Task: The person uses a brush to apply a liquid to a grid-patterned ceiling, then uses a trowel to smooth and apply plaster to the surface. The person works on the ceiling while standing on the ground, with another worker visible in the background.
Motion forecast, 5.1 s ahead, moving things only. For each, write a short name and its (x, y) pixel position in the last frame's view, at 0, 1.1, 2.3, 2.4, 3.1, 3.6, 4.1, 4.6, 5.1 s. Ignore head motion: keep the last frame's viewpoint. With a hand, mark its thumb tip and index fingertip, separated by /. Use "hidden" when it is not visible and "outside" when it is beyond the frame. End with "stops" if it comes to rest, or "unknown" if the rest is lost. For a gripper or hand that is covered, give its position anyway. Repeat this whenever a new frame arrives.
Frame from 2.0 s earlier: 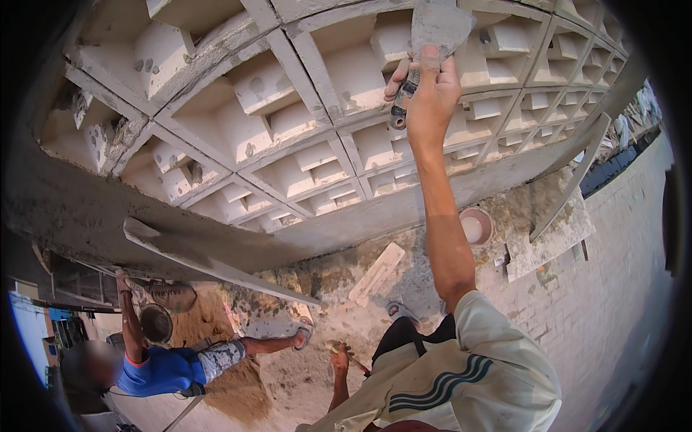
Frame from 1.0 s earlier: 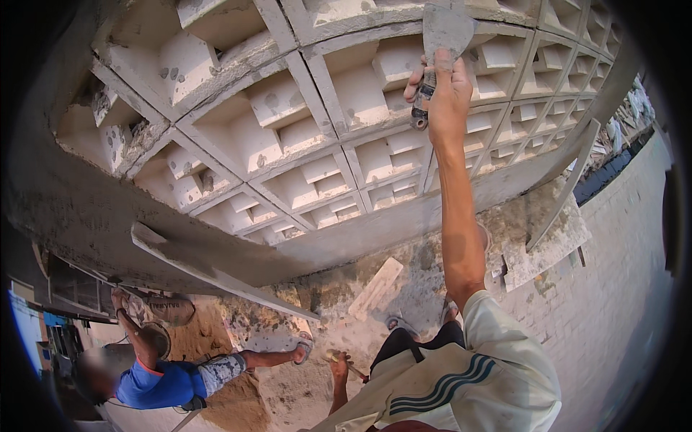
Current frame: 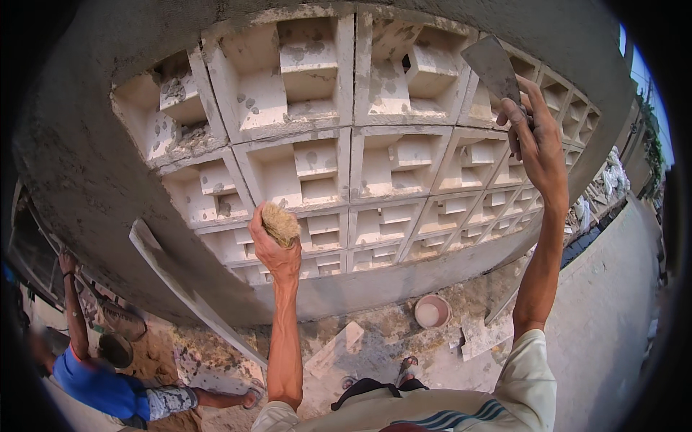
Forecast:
metal putty knife with black handle: (503, 84) (448, 63) (446, 97) (436, 106) (397, 120) (393, 84) (446, 54) (437, 37) (431, 38)
brush with yellowish bristles: (280, 226) (293, 204) (285, 206) (281, 207) (290, 205) (291, 203) (292, 206) (288, 206) (284, 211)
left hand: (295, 218)/(264, 205) (307, 203)/(276, 188) (295, 196)/(270, 188) (293, 197)/(267, 189) (303, 199)/(274, 186) (303, 201)/(275, 185) (304, 198)/(275, 187) (301, 198)/(273, 187) (297, 197)/(270, 189)
right hand: (505, 108)/(503, 77) (464, 88)/(460, 74) (458, 136)/(457, 105) (451, 150)/(446, 113) (402, 160)/(404, 129) (393, 123)/(398, 95) (477, 68)/(469, 54) (467, 39)/(457, 32) (458, 46)/(442, 35)

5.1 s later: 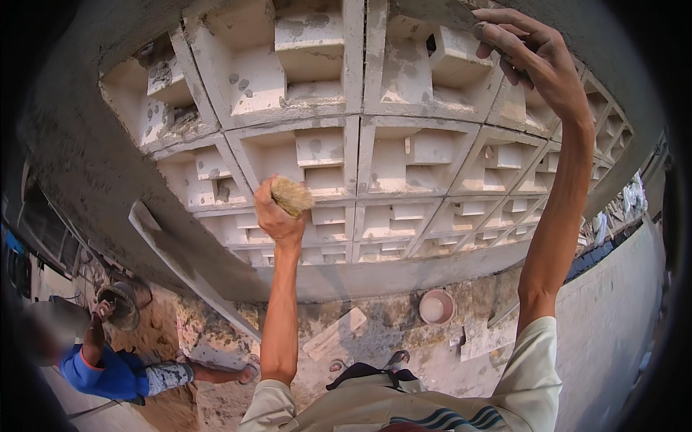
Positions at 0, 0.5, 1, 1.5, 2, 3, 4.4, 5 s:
metal putty knife with black handle: (465, 16) (523, 33) (509, 31) (487, 19) (480, 14) (433, 5) (472, 66) (500, 29)
right hand: (498, 29)/(479, 14) (560, 69)/(545, 39) (545, 64)/(529, 35) (532, 53)/(512, 25) (520, 47)/(497, 18) (489, 41)/(459, 10) (507, 95)/(495, 68) (535, 60)/(519, 32)

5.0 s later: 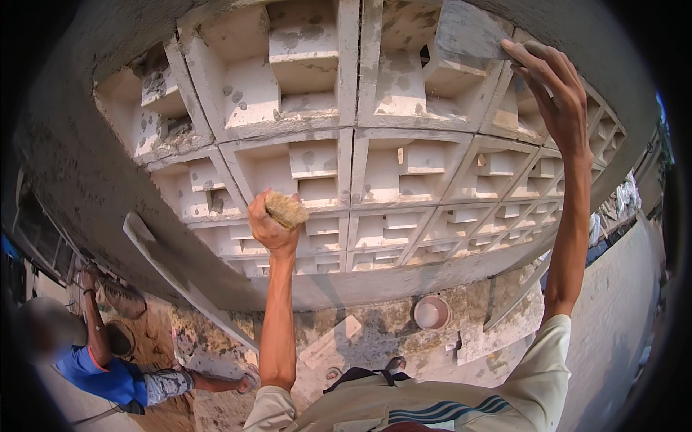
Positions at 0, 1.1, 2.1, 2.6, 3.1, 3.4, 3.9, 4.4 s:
metal putty knife with black handle: (489, 41) (396, 149) (409, 99) (471, 59) (478, 117) (483, 118) hidden hidden
right hand: (523, 71)/(508, 44) (398, 191)/(398, 159) (418, 136)/(421, 119) (481, 87)/(484, 73) (492, 149)/(494, 133) (511, 134)/(512, 118) (477, 95)/(486, 103) (480, 88)/(484, 86)

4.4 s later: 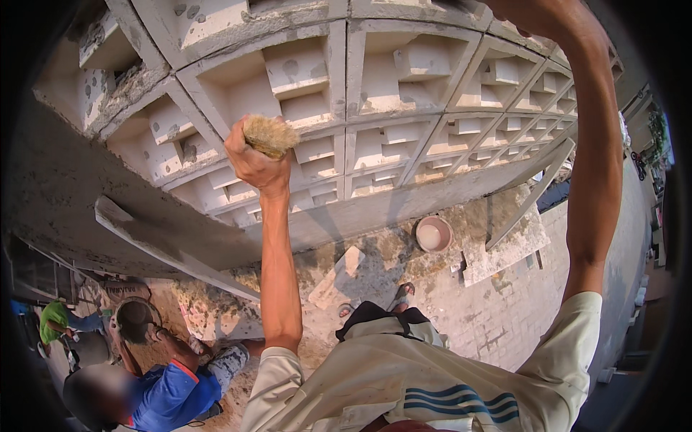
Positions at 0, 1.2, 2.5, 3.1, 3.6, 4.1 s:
metal putty knife with black handle: hidden (500, 68) (386, 77) (390, 66) stops
right hand: outside (500, 110)/(507, 84) (369, 109)/(385, 88) (379, 102)/(387, 80) stops

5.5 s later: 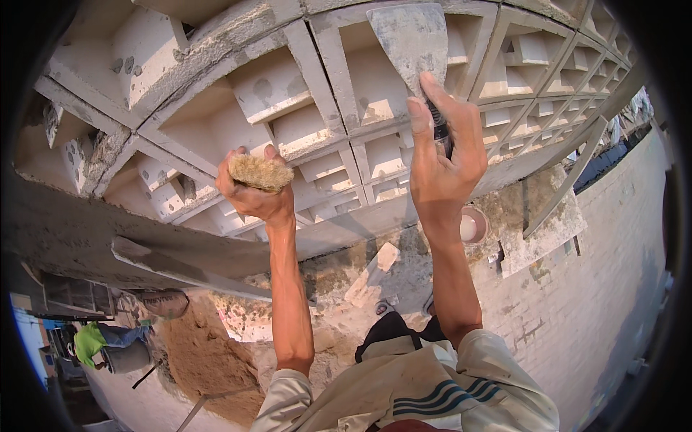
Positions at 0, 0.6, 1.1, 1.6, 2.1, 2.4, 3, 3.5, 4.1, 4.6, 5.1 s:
metal putty knife with black handle: (419, 65) (442, 55) (454, 60) (448, 61) (406, 104) (414, 153) (396, 130) (432, 129) (413, 115) (409, 123) (412, 131)
brush with yellowish bristles: (259, 173) (253, 175) (253, 175) (257, 173) (259, 172) (262, 165) (344, 293) (347, 361) (360, 353) (367, 350) (359, 350)
left hand: (268, 148)/(229, 157) (262, 150)/(224, 159) (262, 149)/(224, 159) (265, 148)/(229, 157) (267, 147)/(229, 157) (274, 143)/(231, 152) (355, 296)/(338, 287) (357, 358)/(344, 359) (368, 348)/(356, 350) (376, 346)/(363, 349) (369, 345)/(357, 348)
right hand: (417, 106)/(424, 81) (430, 93)/(446, 69) (435, 97)/(449, 78) (424, 100)/(439, 78) (404, 141)/(416, 116) (422, 185)/(425, 162) (406, 161)/(406, 138) (457, 152)/(449, 127) (453, 127)/(429, 111) (448, 133)/(426, 116) (443, 154)/(426, 131)

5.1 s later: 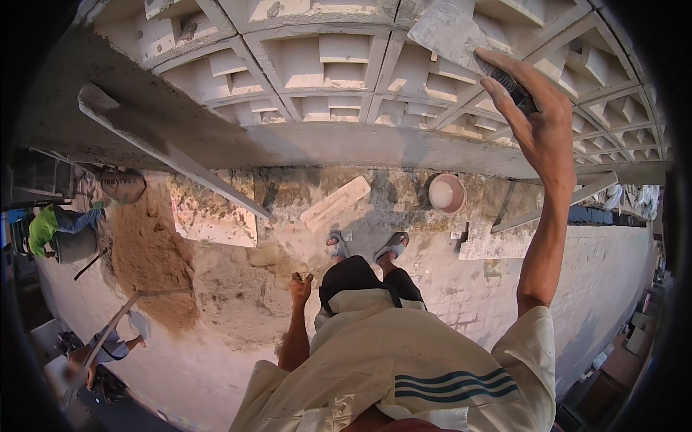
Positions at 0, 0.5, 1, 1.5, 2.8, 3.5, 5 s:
metal putty knife with black handle: (467, 48) (458, 79) (491, 99) (509, 68) (412, 107) (447, 111) (405, 97)
brush with yellowish bristles: (302, 275) (285, 279) (289, 273) (307, 264) (284, 261) (281, 292) (289, 293)
left hand: (313, 273)/(300, 273) (296, 277)/(282, 276) (301, 273)/(285, 270) (317, 267)/(302, 262) (295, 265)/(283, 260) (292, 291)/(282, 288) (300, 293)/(290, 290)
right hand: (489, 85)/(482, 54) (449, 110)/(462, 89) (483, 131)/(496, 113) (516, 112)/(521, 87) (410, 140)/(415, 121) (448, 133)/(454, 122) (394, 124)/(406, 105)

